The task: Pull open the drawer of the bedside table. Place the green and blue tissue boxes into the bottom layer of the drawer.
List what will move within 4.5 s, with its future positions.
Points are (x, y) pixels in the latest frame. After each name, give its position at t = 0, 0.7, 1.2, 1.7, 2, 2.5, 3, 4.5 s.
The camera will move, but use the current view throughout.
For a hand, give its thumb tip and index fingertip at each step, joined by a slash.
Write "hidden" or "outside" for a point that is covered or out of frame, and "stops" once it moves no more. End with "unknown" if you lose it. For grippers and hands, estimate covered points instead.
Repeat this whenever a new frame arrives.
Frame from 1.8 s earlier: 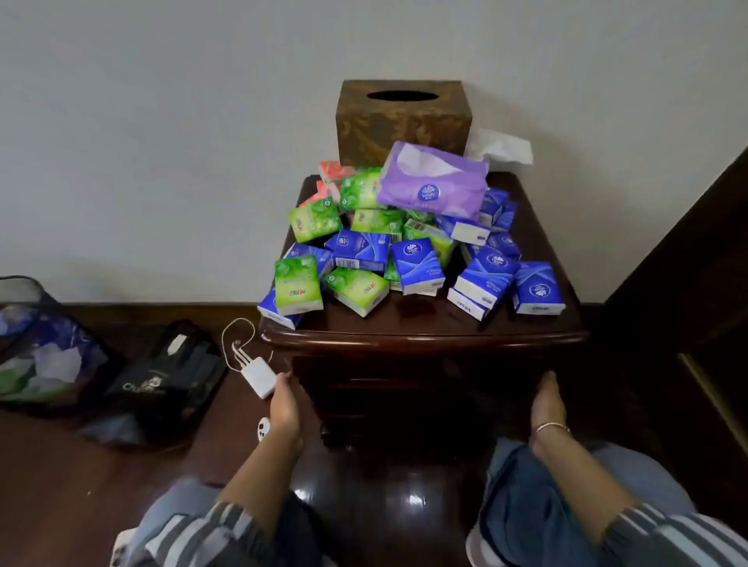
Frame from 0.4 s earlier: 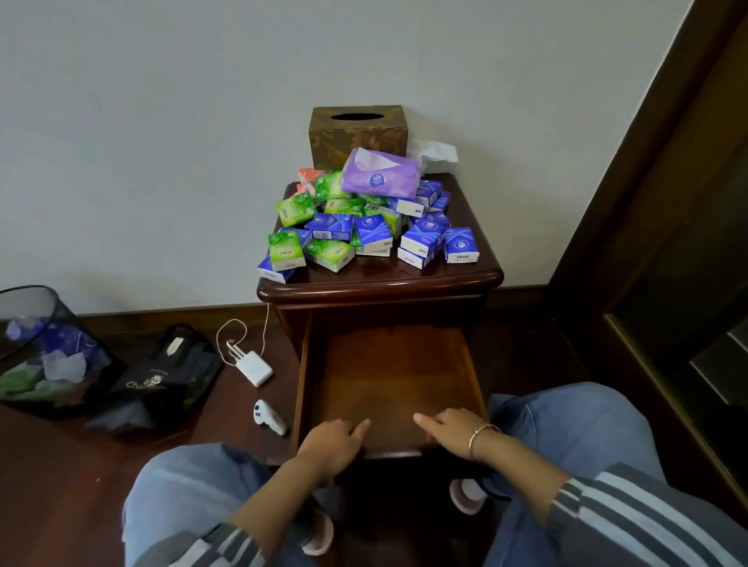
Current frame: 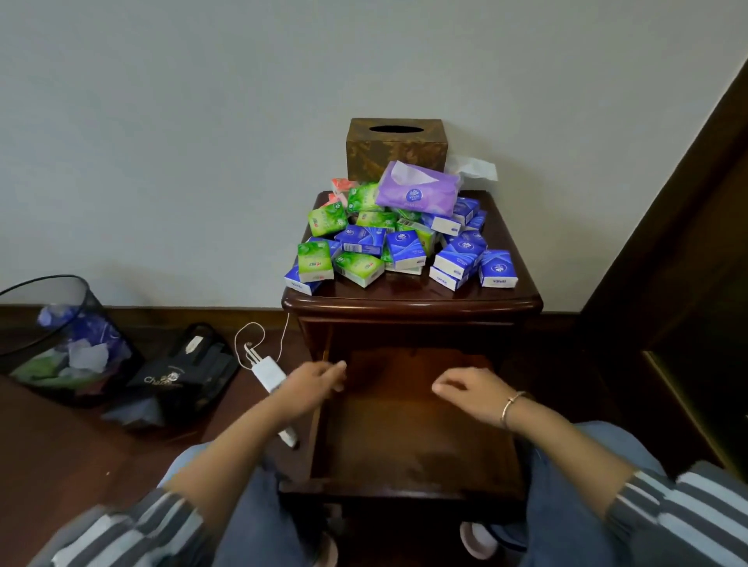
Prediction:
green tissue pack: (314, 261) (313, 255) (292, 264) (300, 278) (305, 286) (273, 296) (291, 289) (291, 288)
green tissue pack: (360, 269) (360, 269) (355, 264) (362, 274) (322, 268) (270, 290) (289, 282) (287, 281)
blue tissue pack: (299, 281) (299, 281) (299, 281) (299, 281) (299, 281) (299, 281) (299, 281) (319, 280)
blue tissue pack: (362, 240) (362, 240) (362, 240) (362, 240) (362, 240) (362, 240) (355, 242) (329, 270)
left hand: (345, 360)/(348, 381) (325, 259)/(304, 268) (303, 272)/(301, 270) (305, 282)/(303, 276) (305, 271)/(319, 269) (280, 276)/(283, 279) (293, 269)/(296, 272) (297, 270)/(303, 270)
right hand: (432, 385)/(433, 392) (440, 262)/(438, 251) (347, 286)/(352, 267) (368, 287)/(365, 270) (321, 283)/(329, 265) (354, 263)/(357, 246) (362, 250)/(357, 220) (325, 278)/(332, 252)

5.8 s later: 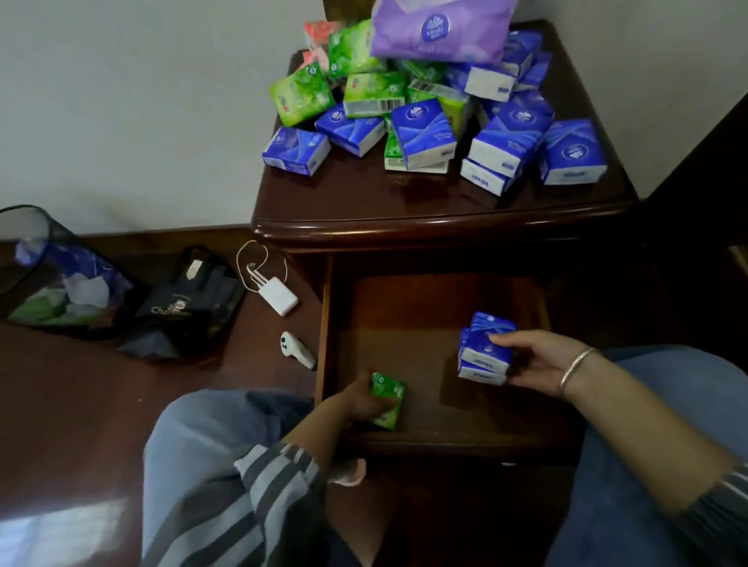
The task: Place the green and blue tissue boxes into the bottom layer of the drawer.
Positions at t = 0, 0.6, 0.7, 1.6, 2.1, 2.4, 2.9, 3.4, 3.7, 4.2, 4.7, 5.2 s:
green tissue pack: (387, 404) (366, 415) (362, 412) hidden hidden hidden hidden hidden hidden hidden hidden hidden
green tissue pack: (386, 399) (366, 411) (361, 408) (351, 400) stops
blue tissue pack: (482, 362) (475, 378) (474, 382) hidden hidden hidden hidden hidden hidden hidden hidden hidden
blue tissue pack: (489, 343) (479, 357) (478, 361) (354, 346) (356, 345) (356, 345) (351, 358) stops
blue tissue pack: (572, 152) (572, 152) (572, 152) (572, 152) (572, 152) (572, 152) (572, 152) (572, 152) (572, 152) (557, 151) stops
left hand: (397, 397)/(372, 372) (379, 400)/(375, 375) (369, 401)/(371, 369) (326, 361)/(337, 362) (326, 362)/(332, 362) (324, 363)/(334, 361) (325, 364)/(334, 363) (322, 368)/(335, 377) (306, 331)/(316, 328) (442, 167)/(422, 143) (527, 157)/(484, 122) (495, 171)/(498, 110)
right hand: (485, 345)/(486, 339) (474, 358)/(476, 346) (472, 363)/(475, 351) (348, 349)/(361, 325) (371, 359)/(356, 378) (381, 341)/(373, 378) (352, 321)/(342, 341) (364, 345)/(367, 351) (458, 318)/(442, 316) (552, 158)/(579, 123) (551, 166)/(576, 135) (553, 163)/(577, 132)

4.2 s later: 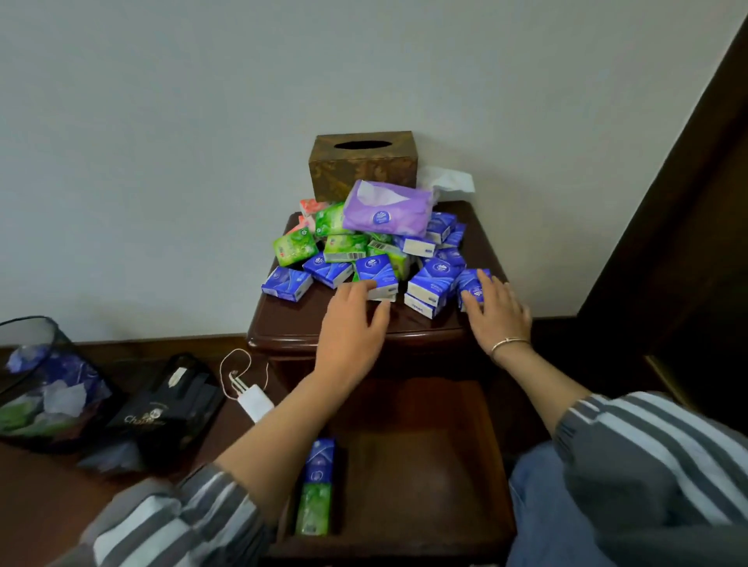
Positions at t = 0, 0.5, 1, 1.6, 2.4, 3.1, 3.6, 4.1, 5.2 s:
pair of blue tissue packs: (432, 285) (427, 282) (426, 283) (308, 308) (277, 310) (276, 313) (276, 313) (276, 313) (369, 450)
green tissue pack: (294, 247) (294, 247) (294, 247) (294, 247) (292, 247) (332, 240) (342, 245) (342, 248) (443, 407)
green tissue pack: (346, 247) (346, 247) (346, 247) (346, 247) (350, 250) (354, 253) (362, 255) (363, 258) (439, 428)
left hand: (385, 302)/(373, 285) (448, 292)/(419, 269) (429, 301)/(426, 263) (328, 326)/(298, 306) (290, 325)/(262, 306) (291, 323)/(259, 300) (294, 323)/(260, 299) (296, 325)/(259, 298) (385, 474)/(364, 462)
right hand: (467, 293)/(484, 271) (468, 298)/(484, 278) (469, 296)/(484, 276) (472, 301)/(489, 277) (281, 241)/(275, 217) (321, 247)/(333, 230) (328, 253)/(328, 229) (330, 255)/(325, 228) (437, 404)/(434, 403)

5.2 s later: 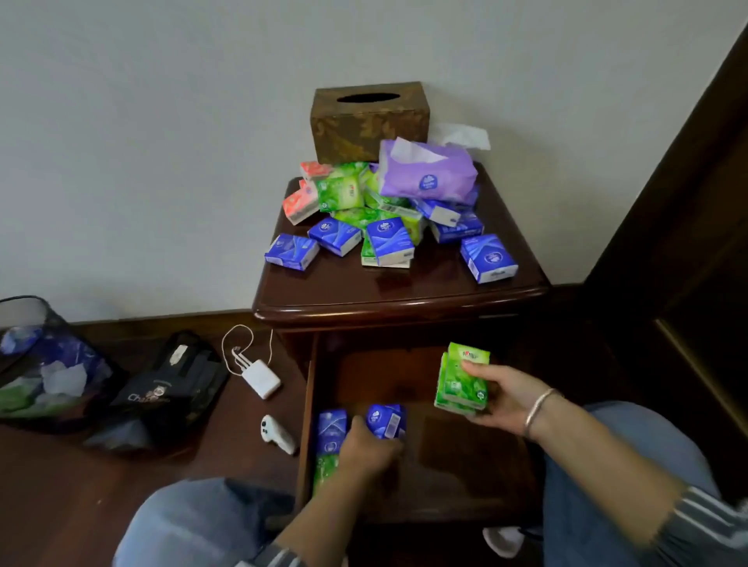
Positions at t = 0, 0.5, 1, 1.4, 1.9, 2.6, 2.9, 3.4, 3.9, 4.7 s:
pair of blue tissue packs: (386, 422) (338, 409) (293, 421) (297, 419) (339, 419) (370, 427) (368, 436) (363, 431) stops
green tissue pack: (464, 376) (423, 413) (373, 476) (362, 480) stops
green tissue pack: (458, 397) (424, 433) hidden hidden hidden hidden hidden hidden hidden hidden
blue tissue pack: (389, 240) (389, 240) (389, 240) (389, 240) (389, 240) (389, 240) (389, 240) (389, 240) (389, 240) (388, 224)
left hand: (404, 444)/(381, 434) (357, 421)/(337, 409) (315, 432)/(294, 423) (318, 429)/(296, 421) (357, 438)/(336, 407) (326, 426)/(326, 423) (323, 427)/(328, 424) (312, 424)/(314, 416) (280, 267)/(265, 259) (301, 253)/(275, 245)
right hand: (458, 374)/(455, 373) (413, 411)/(421, 403) (364, 474)/(376, 462) (368, 495)/(364, 485) (349, 409)/(343, 404) (372, 418)/(380, 405) (371, 427)/(379, 414) (397, 420)/(393, 411) (401, 245)/(414, 211) (381, 239)/(392, 201)

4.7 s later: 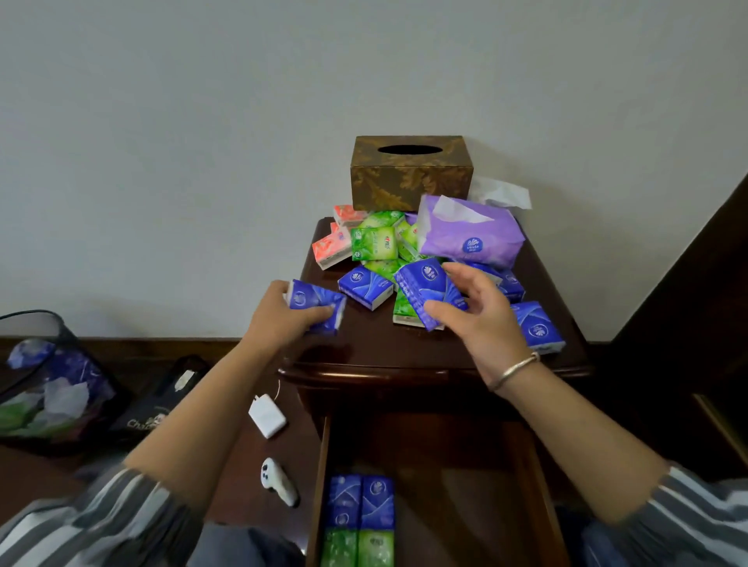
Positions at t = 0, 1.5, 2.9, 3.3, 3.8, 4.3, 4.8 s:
blue tissue pack: (316, 306) (324, 336) (325, 336) (324, 337) (323, 336) (313, 348) (311, 528)
blue tissue pack: (430, 291) (324, 324) (324, 324) (324, 325) (323, 324) (312, 334) (311, 510)
pair of green tissue packs: (407, 309) (407, 309) (417, 293) (418, 297) (413, 309) (412, 323) (425, 538)
left hand: (331, 307)/(303, 295) (323, 313)/(321, 313) (319, 311)/(314, 311) (319, 311)/(314, 312) (320, 312)/(316, 312) (312, 324)/(316, 323) (316, 501)/(323, 500)
right hand: (422, 306)/(437, 267) (414, 295)/(411, 257) (426, 278)/(424, 243) (426, 264)/(414, 246) (410, 325)/(403, 283) (406, 339)/(426, 294) (420, 549)/(441, 527)

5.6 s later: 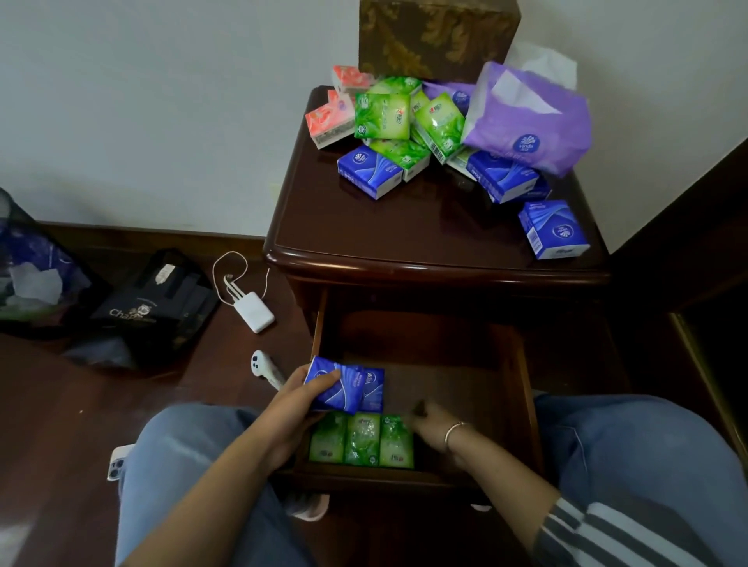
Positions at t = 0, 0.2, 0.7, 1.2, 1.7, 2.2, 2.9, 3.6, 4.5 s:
blue tissue pack: (333, 395) (355, 400) (411, 395) hidden hidden hidden hidden hidden hidden
blue tissue pack: (333, 383) (354, 385) (412, 384) (400, 390) stops
green tissue pack: (382, 116) (382, 116) (382, 116) (382, 116) (382, 116) (382, 116) (388, 116) (423, 101) (442, 102)
left hand: (339, 371)/(340, 364) (357, 371)/(368, 369) (332, 393)/(320, 394) (335, 387)/(325, 388) (334, 406)/(324, 391) (326, 274)/(328, 260) (382, 132)/(383, 84) (461, 129)/(441, 119) (468, 123)/(463, 119)
right hand: (398, 415)/(415, 398) (371, 384)/(370, 379) (422, 383)/(417, 359) (401, 360)/(403, 361) (404, 366)/(409, 361) (575, 229)/(593, 197) (543, 237)/(558, 210) (545, 238)/(559, 208) (540, 238)/(556, 214)

